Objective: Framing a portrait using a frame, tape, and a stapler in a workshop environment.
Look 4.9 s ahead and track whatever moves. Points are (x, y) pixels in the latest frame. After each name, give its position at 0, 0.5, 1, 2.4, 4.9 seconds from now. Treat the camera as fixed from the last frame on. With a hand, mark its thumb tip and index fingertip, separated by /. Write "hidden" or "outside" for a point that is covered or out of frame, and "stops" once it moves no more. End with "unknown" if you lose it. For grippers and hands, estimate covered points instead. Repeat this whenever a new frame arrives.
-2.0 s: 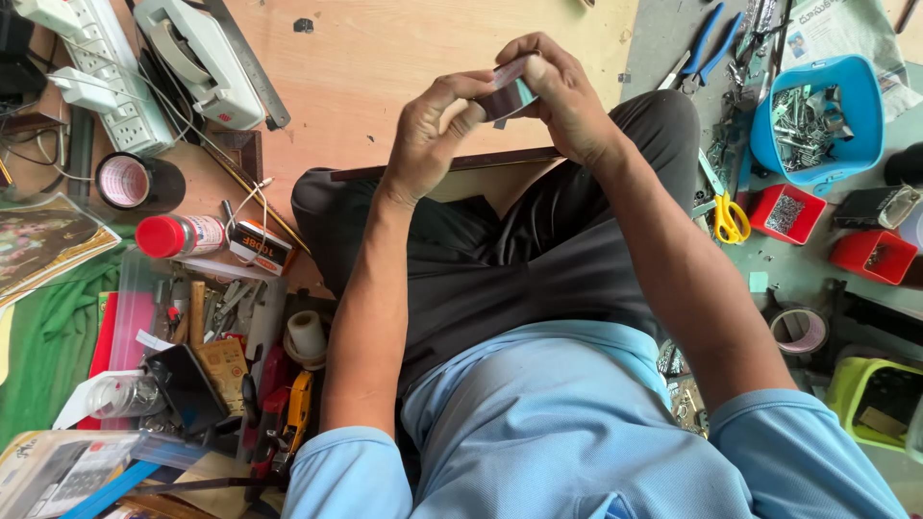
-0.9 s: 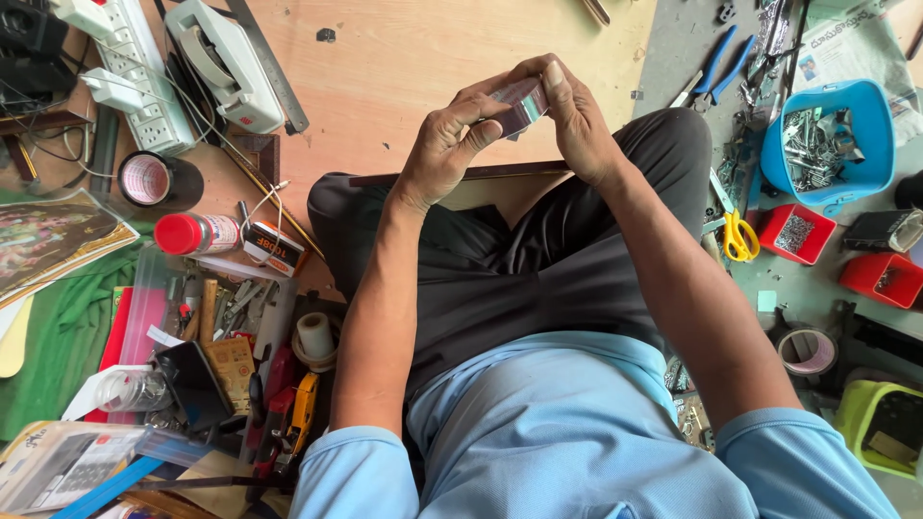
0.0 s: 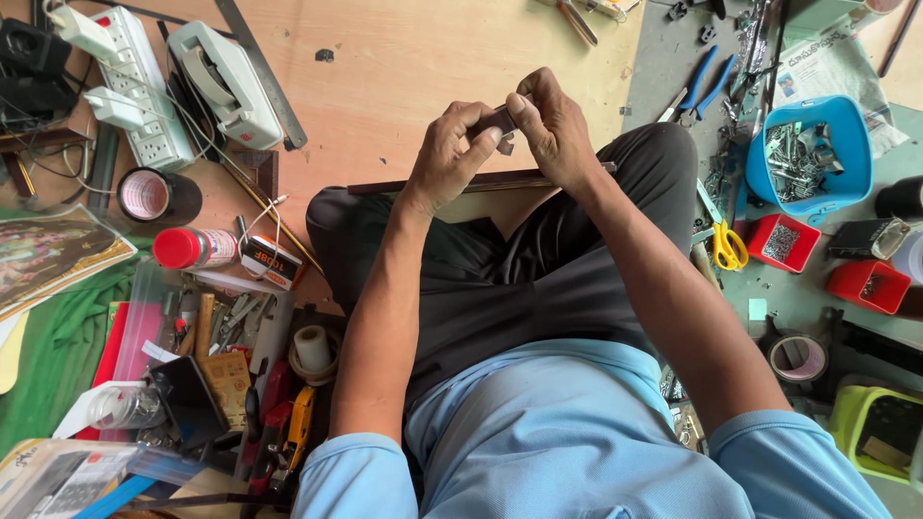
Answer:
maroon tape roll: (498, 121) (503, 126) (506, 125) (475, 86) hidden
left hand: (498, 132)/(505, 132) (502, 134)/(504, 141) (498, 138)/(502, 137) (491, 125)/(494, 85) (476, 128)/(479, 122)

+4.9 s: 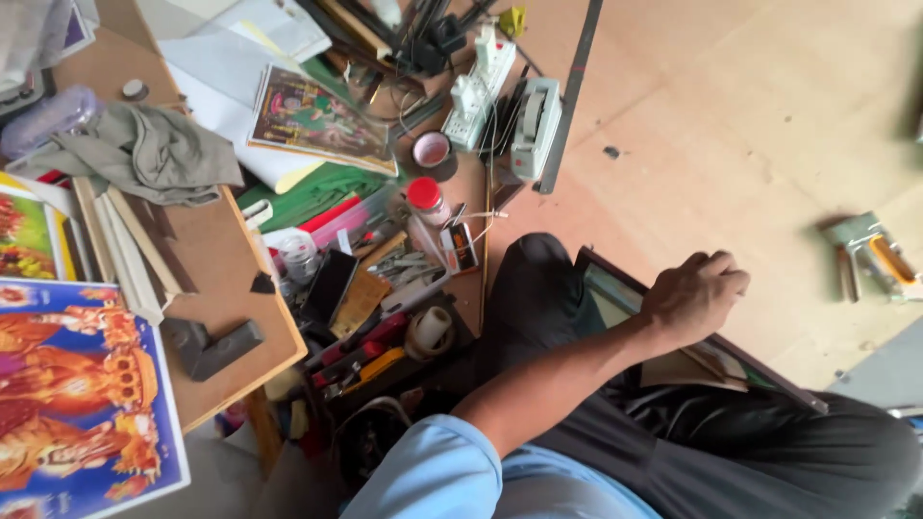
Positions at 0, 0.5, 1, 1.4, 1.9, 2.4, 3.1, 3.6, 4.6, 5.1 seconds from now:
maroon tape roll: hidden hidden (720, 300) (734, 300) (740, 308) (771, 344) (783, 352) (778, 347) hidden hidden
dark wooden framed portrait: (692, 343) (692, 343) (692, 343) (692, 343) (692, 343) (692, 343) (695, 322) (696, 327) (673, 308) (680, 310)
left hand: (732, 292)/(737, 290) (734, 291)/(740, 292) (730, 275)/(726, 274) (733, 267)/(727, 263) (718, 262)/(712, 259) (615, 236)/(609, 237) (614, 242)/(612, 246) (610, 247)/(610, 249) (602, 249)/(584, 266) (601, 252)/(593, 266)

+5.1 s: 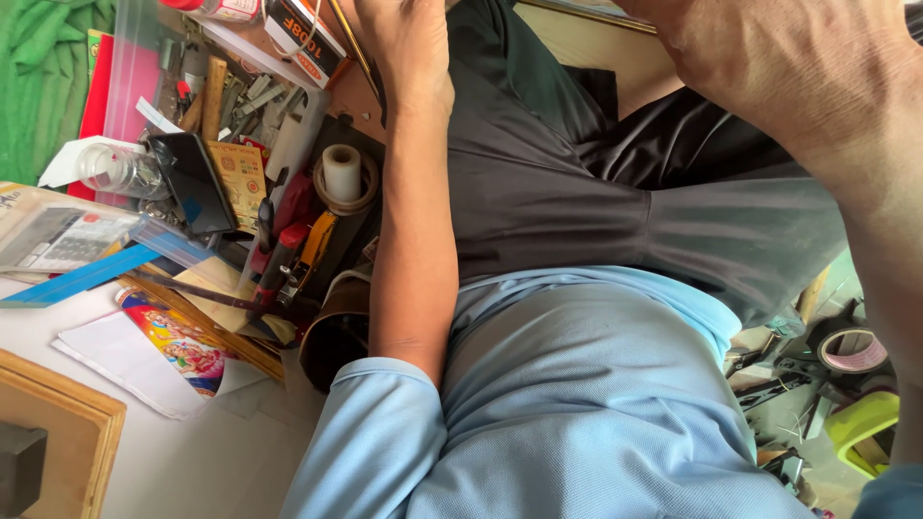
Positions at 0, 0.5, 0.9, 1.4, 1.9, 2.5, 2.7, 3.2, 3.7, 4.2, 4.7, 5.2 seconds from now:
maroon tape roll: hidden hidden hidden hidden hidden outside outside (918, 50) outside (891, 42) (875, 19) outside
dark wooden framed portrait: (591, 10) (566, 4) outside (577, 2) (592, 13) (685, 15) (677, 6) (676, 5) (678, 3) outside outside outside
left hand: outside outside outside outside (566, 14)/outside (555, 1)/outside outside outside (776, 44)/(869, 0) (775, 35)/outside (762, 26)/outside (744, 15)/outside

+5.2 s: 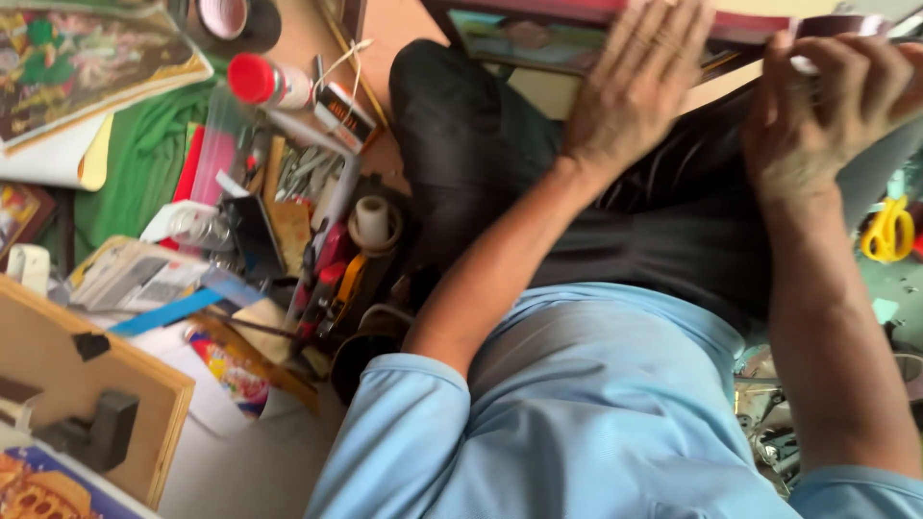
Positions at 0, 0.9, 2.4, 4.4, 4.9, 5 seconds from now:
maroon tape roll: (836, 35) (815, 56) hidden (824, 61) stops
dark wooden framed portrait: (577, 40) (603, 33) (594, 47) (599, 54) (596, 55) (591, 62)
left hand: (697, 64)/(702, 1) outside outside/(470, 22) (490, 5)/(493, 35) (504, 8)/(510, 42) (505, 8)/(515, 37)
right hand: (783, 74)/(776, 58) (779, 70)/(772, 48) (733, 45)/(744, 32) unknown

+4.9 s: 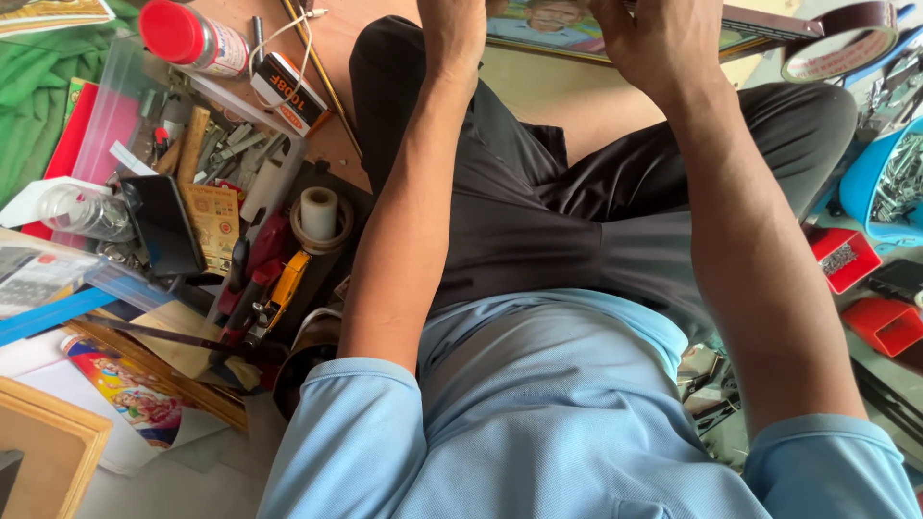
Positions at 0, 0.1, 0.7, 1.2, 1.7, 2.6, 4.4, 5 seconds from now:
maroon tape roll: (839, 43) (839, 43) (839, 43) (839, 43) (839, 43) (839, 43) hidden outside
dark wooden framed portrait: (584, 29) (584, 33) (631, 30) (636, 27) (640, 28) (637, 34) outside (708, 25)
left hand: outside/(488, 7) outside/(493, 2) outside outside outside outside outside (673, 7)/outside

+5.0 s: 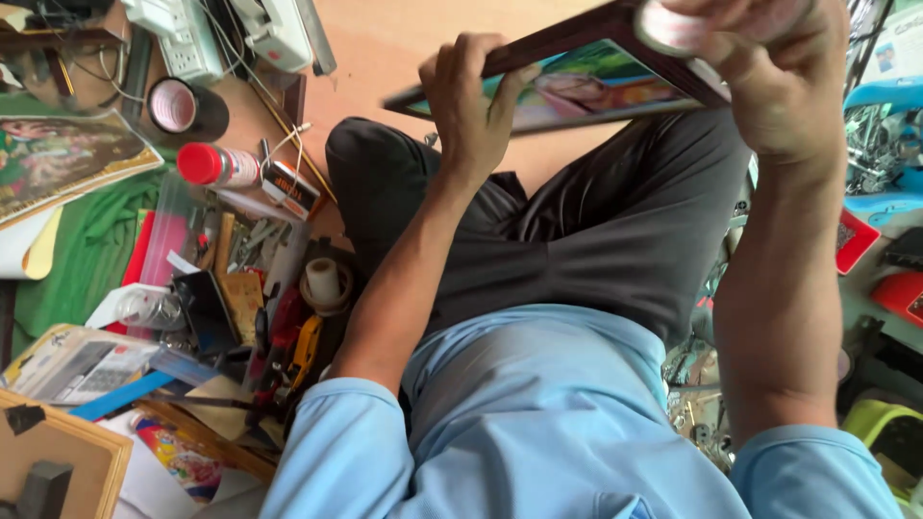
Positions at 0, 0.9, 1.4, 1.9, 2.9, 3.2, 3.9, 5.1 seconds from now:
maroon tape roll: (707, 24) (443, 100) (528, 127) (505, 125) hidden hidden (545, 103) (677, 137)
dark wooden framed portrait: (570, 79) (460, 151) (468, 139) (457, 131) (448, 122) (426, 117) (490, 130) (522, 121)
left hand: (539, 73)/(508, 54) (393, 121)/(405, 104) (403, 125)/(417, 107) (401, 125)/(419, 109) (413, 101)/(402, 73) (455, 108)/(366, 68) (477, 123)/(470, 91) (468, 116)/(484, 96)
right hand: (701, 38)/(706, 36) (458, 138)/(473, 118) (493, 133)/(485, 104) (461, 114)/(473, 107) (454, 106)/(477, 105) (446, 110)/(462, 98) (522, 120)/(510, 90) (640, 140)/(652, 131)

